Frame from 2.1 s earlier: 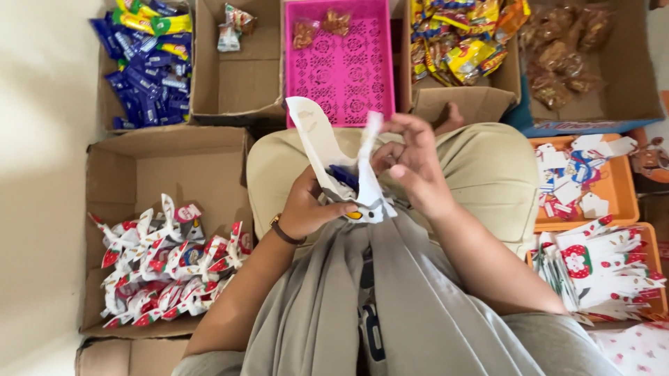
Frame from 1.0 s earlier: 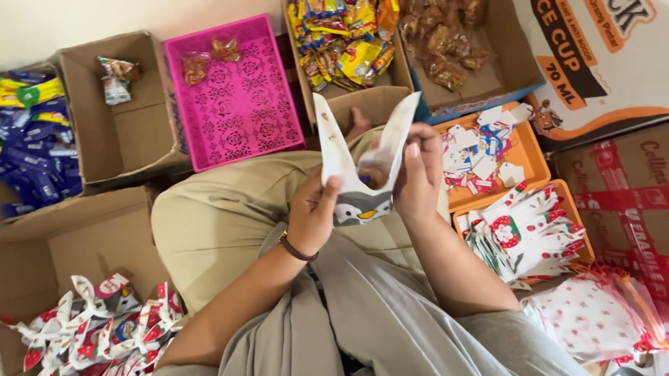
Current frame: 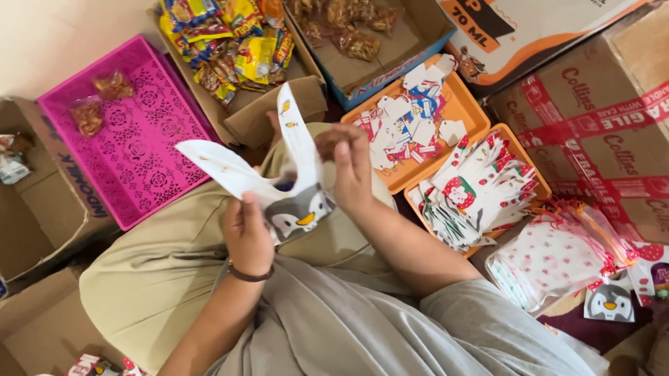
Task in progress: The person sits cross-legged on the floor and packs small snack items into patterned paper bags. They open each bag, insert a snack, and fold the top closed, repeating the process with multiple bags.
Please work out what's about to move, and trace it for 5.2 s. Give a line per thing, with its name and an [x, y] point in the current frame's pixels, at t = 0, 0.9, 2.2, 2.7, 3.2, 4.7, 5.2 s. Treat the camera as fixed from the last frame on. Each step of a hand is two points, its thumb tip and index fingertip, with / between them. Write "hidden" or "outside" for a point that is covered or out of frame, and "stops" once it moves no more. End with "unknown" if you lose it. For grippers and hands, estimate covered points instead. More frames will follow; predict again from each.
penguin-print treat bag: [293, 207] [261, 207] [216, 271] [215, 264] [219, 258] [250, 261] [258, 257]
gift tag with red loop: hidden hidden [353, 143] [314, 150] [305, 174] [290, 220] [275, 203]
left hand: [248, 193]/[256, 186] [208, 204]/[229, 211] [173, 268]/[175, 234] [173, 257]/[175, 221] [186, 256]/[189, 220] [207, 247]/[224, 218] [207, 237]/[220, 206]
right hand: [345, 143]/[337, 127] [383, 113]/[378, 115] [360, 132]/[362, 123] [344, 137]/[351, 122] [328, 140]/[314, 120] [287, 229]/[290, 217] [283, 229]/[289, 221]

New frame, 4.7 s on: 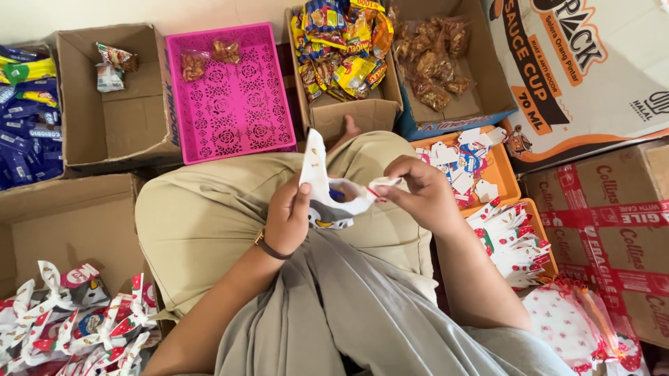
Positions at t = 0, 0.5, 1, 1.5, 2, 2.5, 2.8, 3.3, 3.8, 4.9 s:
penguin-print treat bag: [332, 207] [341, 206] [347, 208] [347, 213] [348, 214] [351, 212] [351, 199] [356, 200] [356, 200] [348, 214]
gift tag with red loop: [383, 184] [377, 166] hidden hidden hidden hidden hidden hidden hidden hidden
left hand: [304, 183]/[319, 169] [311, 173]/[321, 158] [321, 175]/[342, 170] [313, 175]/[329, 172] [310, 165]/[329, 176] [329, 175]/[339, 181] [337, 183]/[346, 197] [345, 194]/[349, 180] [354, 198]/[351, 183] [334, 188]/[340, 179]
right hand: [376, 190]/[384, 181] [374, 188]/[382, 184] [384, 189]/[385, 187] [387, 194]/[380, 197] [369, 197]/[365, 183] [371, 185]/[361, 173] [372, 183]/[362, 163] [369, 188]/[367, 180] [363, 186]/[354, 189] [366, 204]/[354, 194]

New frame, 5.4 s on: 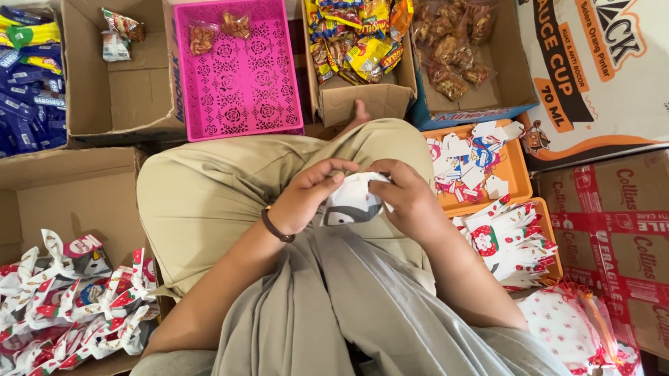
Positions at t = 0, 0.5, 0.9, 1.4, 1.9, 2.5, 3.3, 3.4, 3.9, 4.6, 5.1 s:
penguin-print treat bag: [352, 203] [361, 212] [354, 202] [354, 198] [370, 225] [324, 201] [283, 226] [273, 233] [19, 270] [70, 262] hidden
left hand: [341, 175]/[355, 165] [353, 191]/[357, 188] [338, 165]/[339, 165] [353, 178]/[350, 173] [374, 212]/[371, 198] [308, 168]/[329, 161] [281, 212]/[283, 191] [267, 223]/[279, 209] [91, 242]/[78, 222] [113, 257]/[82, 257] [165, 166]/[151, 151]
right hand: [378, 185]/[365, 188] [371, 184]/[372, 188] [374, 192]/[371, 196] [377, 202]/[375, 198] [360, 193]/[373, 173] [371, 187]/[361, 179] [306, 232]/[297, 191] [304, 236]/[285, 177] [315, 179]/[310, 161] [353, 159]/[350, 143] [452, 157]/[452, 144]

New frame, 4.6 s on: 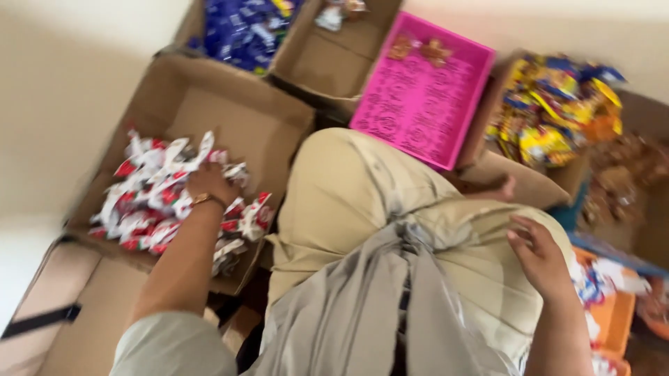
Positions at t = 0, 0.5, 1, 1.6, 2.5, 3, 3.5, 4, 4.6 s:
strawberry-print treat bag: [566, 375] [566, 375] [566, 375] outside [604, 375] [593, 284] [484, 242] [504, 246] [495, 265]
left hand: [239, 183]/[215, 167] [354, 145]/[349, 127] [393, 167]/[394, 157] [390, 166]/[390, 160] [396, 162]/[400, 157] [481, 224]/[484, 249] [493, 247]/[487, 228] [455, 235]/[488, 201] [486, 228]/[487, 226]
right hand: [512, 235]/[513, 217] [603, 287]/[608, 275] outside [562, 369]/[567, 366] outside [591, 312]/[569, 296] [513, 282]/[517, 278] [527, 262]/[527, 267] [491, 299]/[490, 295]

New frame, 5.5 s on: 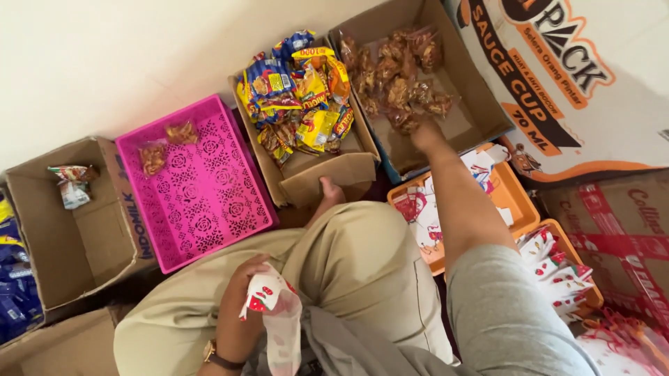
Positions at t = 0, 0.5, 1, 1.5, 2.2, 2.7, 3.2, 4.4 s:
strawberry-print treat bag: [275, 308] [274, 291] [252, 321] outside outside outside outside [300, 228]
clear packet of brown snack: [405, 121] [406, 126] [359, 165] [261, 367] hidden hidden hidden hidden
left hand: [272, 292]/[268, 270] [254, 277]/[262, 253] [216, 303]/[232, 281] [213, 353]/[221, 336] outside/[221, 367] outside/[225, 364] [230, 363]/[220, 340] [93, 179]/[70, 168]
right hand: [414, 123]/[407, 116] [400, 136]/[409, 130] [363, 169]/[367, 139] [281, 372]/[279, 348] outside outside outside [298, 231]/[293, 225]

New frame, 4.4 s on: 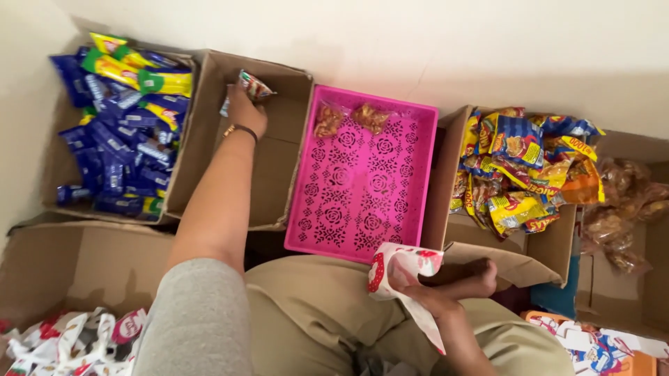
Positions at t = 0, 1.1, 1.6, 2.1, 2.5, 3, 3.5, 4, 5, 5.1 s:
strawberry-print treat bag: [399, 274] outside outside outside outside outside outside outside outside outside
small green, white and orange snack packet: [254, 87] outside outside outside outside outside hidden hidden hidden hidden
left hand: [257, 104]/[246, 80] outside/[317, 343] outside outside outside outside outside outside outside outside
right hand: [401, 278]/[390, 262] outside outside outside outside outside outside outside outside outside

